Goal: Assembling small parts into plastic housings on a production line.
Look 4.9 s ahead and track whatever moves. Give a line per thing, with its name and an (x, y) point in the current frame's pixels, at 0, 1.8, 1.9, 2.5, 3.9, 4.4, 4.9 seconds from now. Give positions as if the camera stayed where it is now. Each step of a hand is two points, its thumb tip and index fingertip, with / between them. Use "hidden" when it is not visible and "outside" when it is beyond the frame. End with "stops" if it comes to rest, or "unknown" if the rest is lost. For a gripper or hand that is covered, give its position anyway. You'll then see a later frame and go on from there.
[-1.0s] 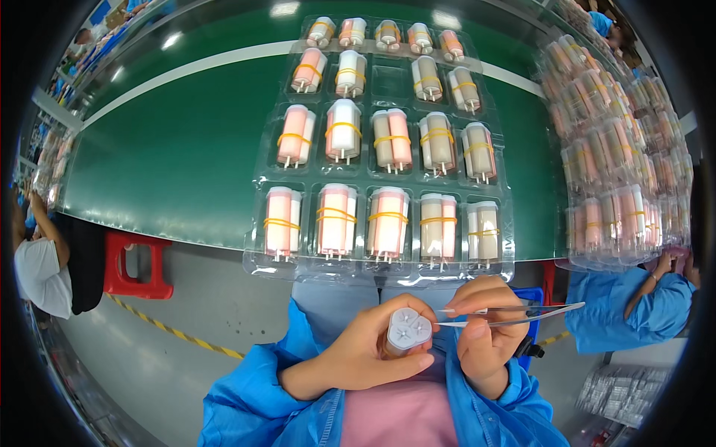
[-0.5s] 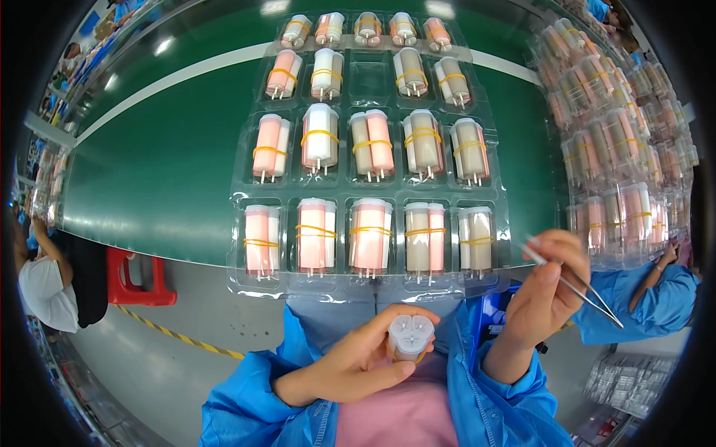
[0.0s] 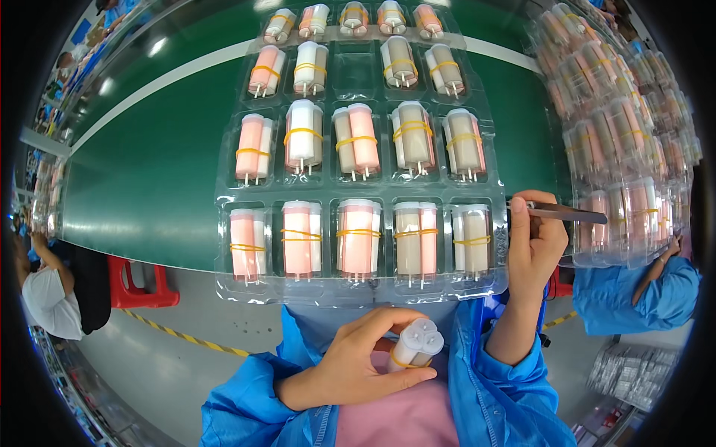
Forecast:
rubber-banded bundle of plastic housings: (416, 345) (382, 334) (386, 337) (392, 345) (397, 337) (403, 338) (405, 342)
metal tweezers: (556, 211) (550, 304) (542, 313) (502, 352) (492, 362) (499, 366) (507, 347)
left hand: (429, 376)/(426, 319) (394, 345)/(394, 305) (397, 348)/(398, 309) (418, 341)/(405, 324) (408, 325)/(402, 311) (404, 318)/(397, 313) (396, 322)/(396, 311)
right hand: (517, 199)/(517, 202) (503, 314)/(506, 284) (489, 327)/(493, 295) (425, 355)/(435, 338) (408, 347)/(423, 339) (411, 348)/(427, 338) (416, 346)/(425, 337)

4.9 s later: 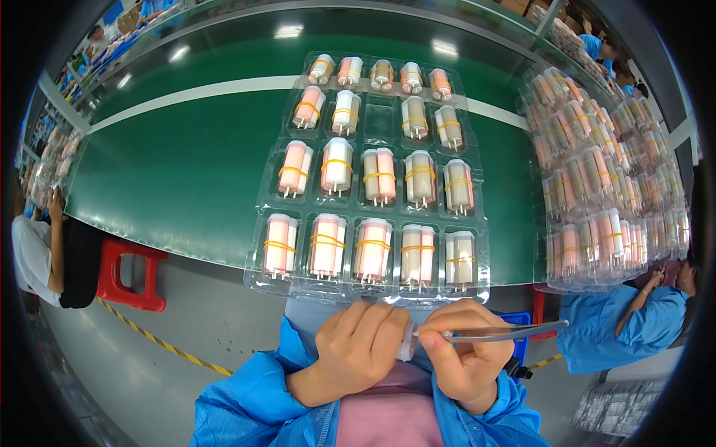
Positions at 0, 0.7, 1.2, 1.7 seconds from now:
rubber-banded bundle of plastic housings: (405, 341) (392, 345) (356, 197) hidden
metal tweezers: (492, 333) (493, 329) (533, 255) (524, 250)
left hand: (397, 325)/(399, 312) (402, 326)/(399, 321) (370, 218)/(364, 174) (391, 110)/(371, 86)
right hand: (417, 335)/(426, 326) (435, 338)/(437, 328) (504, 241)/(506, 233) (499, 242)/(502, 229)

